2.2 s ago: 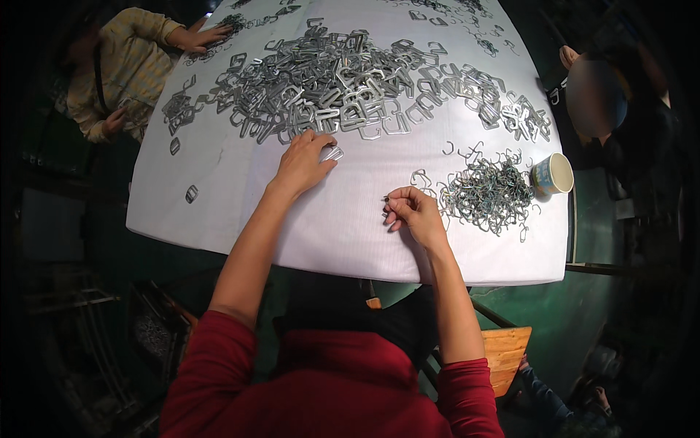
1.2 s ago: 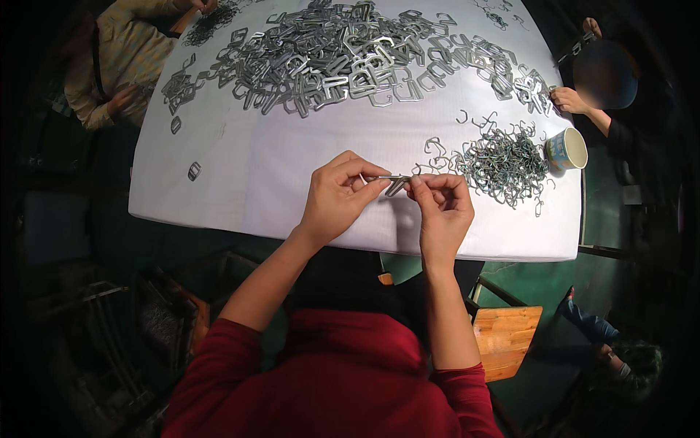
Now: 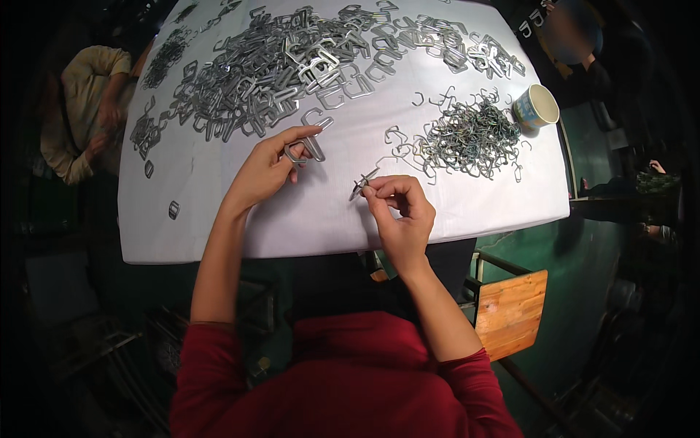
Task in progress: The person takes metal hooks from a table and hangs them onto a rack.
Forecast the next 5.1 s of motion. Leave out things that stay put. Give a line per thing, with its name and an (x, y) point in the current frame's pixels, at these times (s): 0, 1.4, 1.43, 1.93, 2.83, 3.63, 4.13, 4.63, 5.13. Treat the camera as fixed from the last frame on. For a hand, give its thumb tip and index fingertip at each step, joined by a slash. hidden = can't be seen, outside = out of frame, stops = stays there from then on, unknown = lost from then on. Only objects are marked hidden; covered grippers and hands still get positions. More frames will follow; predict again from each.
flat silver metal hook: (363, 184) (362, 129) (356, 132) (345, 143) (423, 270) hidden hidden hidden hidden
flat silver metal hook: (305, 149) (339, 112) (336, 113) (333, 121) (415, 290) hidden hidden hidden hidden
flat silver metal hook: hidden hidden hidden hidden (308, 121) (397, 276) (391, 278) (385, 274) (391, 278)
bent wire link: hidden (421, 107) (423, 103) (370, 115) (438, 286) (407, 278) hidden hidden hidden
bent wire link: hidden hidden hidden hidden hidden hidden (407, 140) (412, 143) (418, 266)
left hand: (303, 153)/(320, 128) (319, 126)/(349, 93) (315, 128)/(343, 95) (328, 125)/(327, 111) (310, 126)/(314, 114) (398, 281)/(403, 269) (390, 283)/(396, 271) (385, 279)/(392, 268) (389, 283)/(390, 271)
right hand: (368, 190)/(377, 191) (425, 101)/(437, 101) (421, 100)/(432, 100) (374, 121)/(380, 112) (437, 294)/(453, 297) (409, 282)/(417, 284) (414, 140)/(418, 137) (413, 148)/(420, 144) (419, 280)/(435, 280)

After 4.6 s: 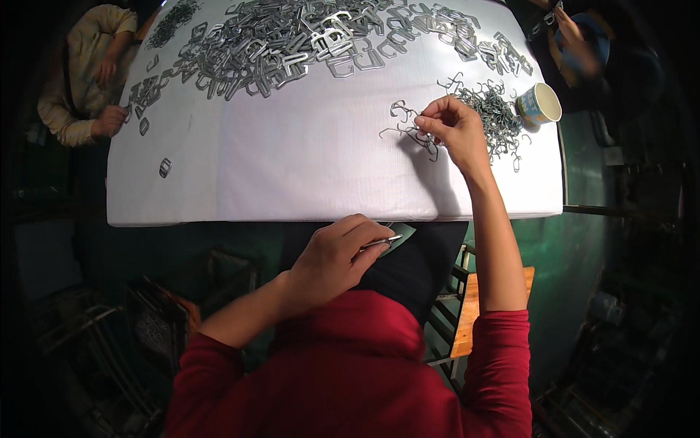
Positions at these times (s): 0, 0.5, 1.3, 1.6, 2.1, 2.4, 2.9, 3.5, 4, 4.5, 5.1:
flat silver metal hook: (383, 241) (389, 245) (386, 252) (380, 257) (381, 253) (379, 249) (382, 246) hidden hidden hidden hidden
flat silver metal hook: hidden hidden hidden hidden (318, 123) (337, 149) (388, 223) (388, 237) (380, 238) (386, 237) (389, 247)
bent wire link: (418, 116) (418, 234) (408, 253) (397, 254) (397, 251) (396, 244) (398, 239) hidden hidden hidden hidden
bent wire link: hidden hidden hidden hidden hidden hidden hidden hidden (409, 121) (412, 235) (413, 246)
left hand: (382, 246)/(390, 234) (386, 251)/(389, 237) (278, 82)/(259, 79) (277, 79)/(264, 75) (323, 132)/(323, 109) (349, 159)/(346, 128) (392, 228)/(399, 213) (385, 239)/(395, 227) (378, 242)/(389, 229) (383, 241)/(384, 230) (346, 72)/(339, 64)
right hand: (419, 121)/(425, 118) (418, 249)/(434, 249) (404, 259)/(420, 264) (398, 260)/(411, 265) (396, 255)/(409, 261) (395, 249)/(406, 255) (396, 248)/(408, 252) (415, 222)/(423, 215) (411, 124)/(418, 122) (412, 248)/(429, 246) (409, 256)/(426, 261)

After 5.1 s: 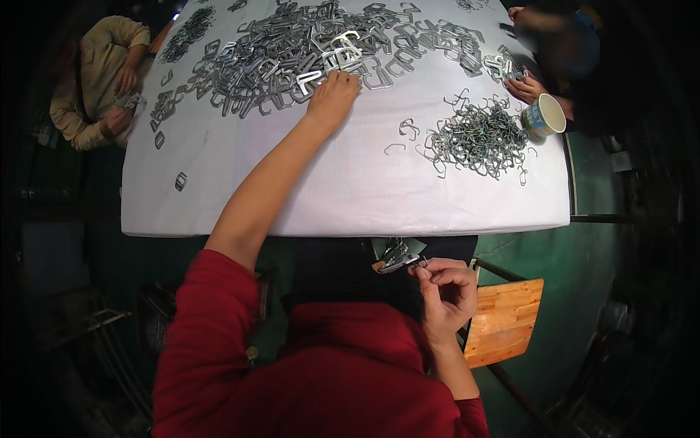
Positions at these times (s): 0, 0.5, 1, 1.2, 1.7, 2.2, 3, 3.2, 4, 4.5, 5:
flat silver metal hook: hidden (379, 182) (410, 240) (405, 247) (407, 260) (404, 258) (401, 257) (402, 254) (408, 275) (401, 267) hidden
flat silver metal hook: hidden hidden hidden hidden hidden hidden hidden hidden hidden (382, 196) (405, 248)
bent wire link: (421, 261) (410, 251) hidden hidden hidden hidden hidden hidden hidden hidden hidden
bent wire link: hidden hidden hidden hidden hidden hidden (414, 160) (436, 239) (432, 275) (417, 265) (408, 260)
left hand: (357, 91)/(350, 82) (368, 182)/(378, 175) (388, 247)/(402, 225) (383, 253)/(397, 235) (389, 265)/(403, 248) (386, 263)/(399, 247) (384, 263)/(395, 247) (382, 259)/(393, 244) (303, 94)/(300, 81) (370, 188)/(372, 179) (393, 255)/(401, 242)
right hand: (418, 271)/(434, 276) (412, 258)/(422, 263) (415, 251)/(424, 250) (446, 204)/(453, 195) (426, 165)/(429, 156) (451, 136)/(450, 131) (421, 170)/(427, 162) (436, 246)/(453, 225) (423, 283)/(449, 289) (414, 272)/(432, 274) (405, 268)/(418, 271)

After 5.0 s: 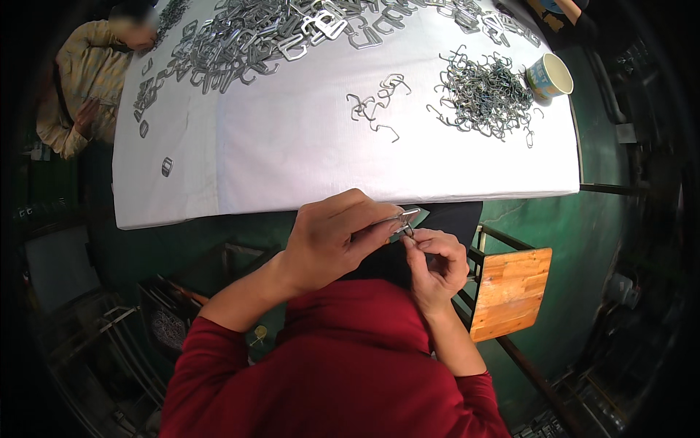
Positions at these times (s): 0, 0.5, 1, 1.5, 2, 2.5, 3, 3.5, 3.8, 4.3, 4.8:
flat silver metal hook: (402, 217) (400, 229) (395, 228) (414, 239) (393, 244) (387, 241) (388, 245) (379, 237) hidden hidden hidden
flat silver metal hook: hidden hidden hidden hidden hidden hidden hidden (391, 214) (390, 226) (387, 237) (386, 234)
bent wire link: hidden (431, 110) (414, 112) (438, 234) (425, 246) (408, 239) (409, 240) (397, 229) hidden hidden hidden
left hand: (389, 226)/(397, 210) (385, 238)/(394, 223) (382, 236)/(389, 222) (392, 240)/(397, 224) (294, 51)/(280, 45) (279, 59)/(267, 51) (290, 58)/(279, 51) (368, 220)/(371, 209) (368, 233)/(373, 223) (372, 243)/(374, 234) (372, 240)/(374, 230)
right hand: (405, 239)/(419, 242) (416, 139)/(421, 135) (417, 120)/(419, 118) (432, 247)/(454, 255) (422, 256)/(443, 268) (408, 248)/(427, 258) (411, 250)/(428, 261) (400, 238)/(412, 247) (404, 227)/(416, 225) (383, 109)/(388, 109) (431, 145)/(432, 141)

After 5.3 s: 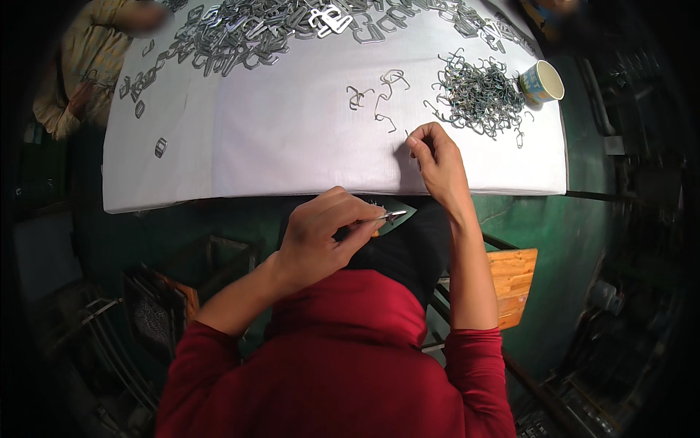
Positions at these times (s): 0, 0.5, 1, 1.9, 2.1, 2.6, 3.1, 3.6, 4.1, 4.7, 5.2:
flat silver metal hook: hidden hidden hidden (405, 188) (409, 195) (400, 210) (397, 205) (411, 218) (401, 235) (393, 223) hidden
flat silver metal hook: hidden hidden hidden hidden hidden hidden hidden hidden (369, 32) (396, 177) (406, 206)
bent wire link: (409, 138) (420, 212) (427, 235) (404, 205) (405, 207) hidden hidden hidden hidden hidden hidden
bent wire link: hidden hidden hidden hidden hidden (450, 120) (441, 169) (432, 217) (429, 236) (412, 220) (404, 223)
left hand: (373, 222)/(379, 212) (381, 223)/(384, 215) (277, 43)/(271, 36) (383, 188)/(402, 169) (387, 198)/(408, 180) (387, 217)/(396, 204) (381, 217)/(384, 207) (389, 223)/(392, 212) (371, 40)/(372, 23) (388, 178)/(394, 164) (386, 214)/(396, 196)
right hand: (411, 141)/(416, 143) (424, 225)/(446, 224) (427, 243)/(451, 255) (412, 215)/(423, 225) (411, 215)/(425, 224) (452, 124)/(457, 120) (445, 174)/(454, 165) (428, 228)/(460, 234) (425, 246)/(458, 255) (410, 231)/(441, 237) (404, 234)/(430, 241)

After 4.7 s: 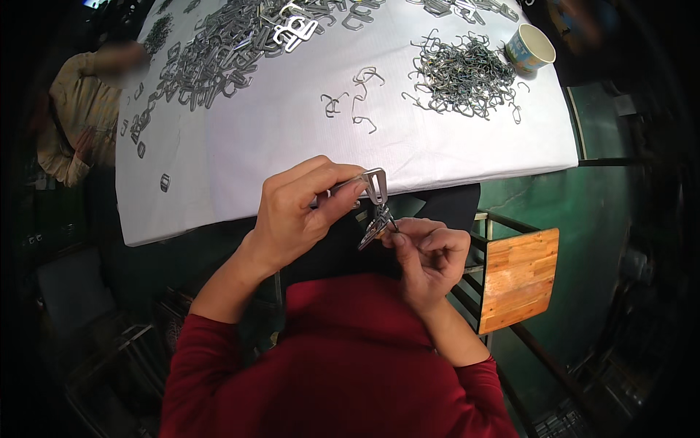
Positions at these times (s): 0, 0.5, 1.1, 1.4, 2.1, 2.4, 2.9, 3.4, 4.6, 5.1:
flat silver metal hook: (366, 185) (379, 214) (386, 231) (392, 235) (397, 224) (410, 230) hidden hidden hidden hidden
bent wire link: hidden hidden (366, 74) (369, 67) (453, 179) (449, 227) hidden hidden hidden hidden
left hand: (358, 187)/(361, 171) (361, 224)/(365, 205) (373, 243)/(378, 223) (381, 250)/(385, 227) (384, 234)/(397, 221) (399, 237)/(411, 223) (390, 183)/(430, 138) (430, 129)/(467, 131) (562, 202)/(564, 190) (555, 212)/(559, 207)
right hand: (394, 237)/(426, 240) (390, 240)/(416, 244) (395, 83)/(397, 80) (375, 71)/(376, 64) (456, 182)/(450, 182) (451, 238)/(448, 232) unknown

